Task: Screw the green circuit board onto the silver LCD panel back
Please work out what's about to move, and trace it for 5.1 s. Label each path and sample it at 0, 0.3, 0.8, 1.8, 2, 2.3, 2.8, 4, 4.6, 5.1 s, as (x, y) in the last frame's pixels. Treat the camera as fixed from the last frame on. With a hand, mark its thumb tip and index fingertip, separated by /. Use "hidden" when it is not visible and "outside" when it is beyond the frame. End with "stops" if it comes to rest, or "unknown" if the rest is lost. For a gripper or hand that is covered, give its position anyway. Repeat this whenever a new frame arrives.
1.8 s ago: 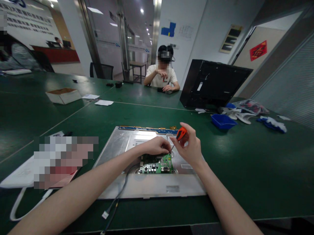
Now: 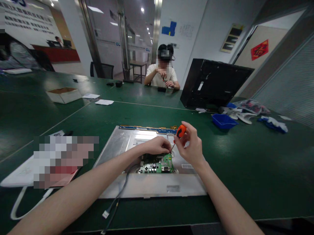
right hand: (176, 138)/(181, 123) (174, 138)/(181, 125) (175, 138)/(181, 124) (177, 139)/(181, 123) (176, 138)/(181, 124) (174, 138)/(181, 125) (174, 138)/(181, 125) (175, 131)/(180, 133) (174, 132)/(178, 133) (172, 134)/(176, 133)

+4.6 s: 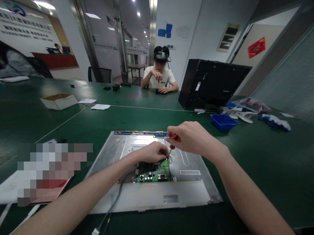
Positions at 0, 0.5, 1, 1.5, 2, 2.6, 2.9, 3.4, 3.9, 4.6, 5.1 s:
right hand: (169, 138)/(173, 138) (167, 140)/(172, 138) (168, 144)/(169, 139) (172, 144)/(166, 139) (172, 143)/(169, 138) (172, 145)/(169, 140) (169, 145)/(171, 141) (171, 144)/(171, 140) (172, 145)/(166, 139) (171, 147)/(168, 142) (173, 146)/(167, 139)

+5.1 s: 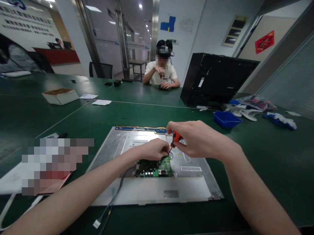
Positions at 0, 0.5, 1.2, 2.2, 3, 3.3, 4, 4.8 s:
right hand: (175, 141)/(169, 135) (176, 141)/(172, 135) (168, 141)/(174, 136) (168, 137)/(173, 134) (173, 138)/(172, 134) (171, 140)/(172, 133) (174, 138)/(173, 134) (170, 141)/(173, 135)

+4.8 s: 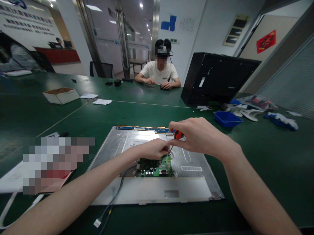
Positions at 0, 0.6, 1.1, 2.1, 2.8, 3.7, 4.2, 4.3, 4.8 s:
right hand: (171, 141)/(174, 135) (172, 139)/(175, 133) (176, 138)/(173, 134) (175, 135)/(175, 133) (176, 136)/(175, 133) (177, 136)/(177, 134) (178, 139)/(174, 136) stops

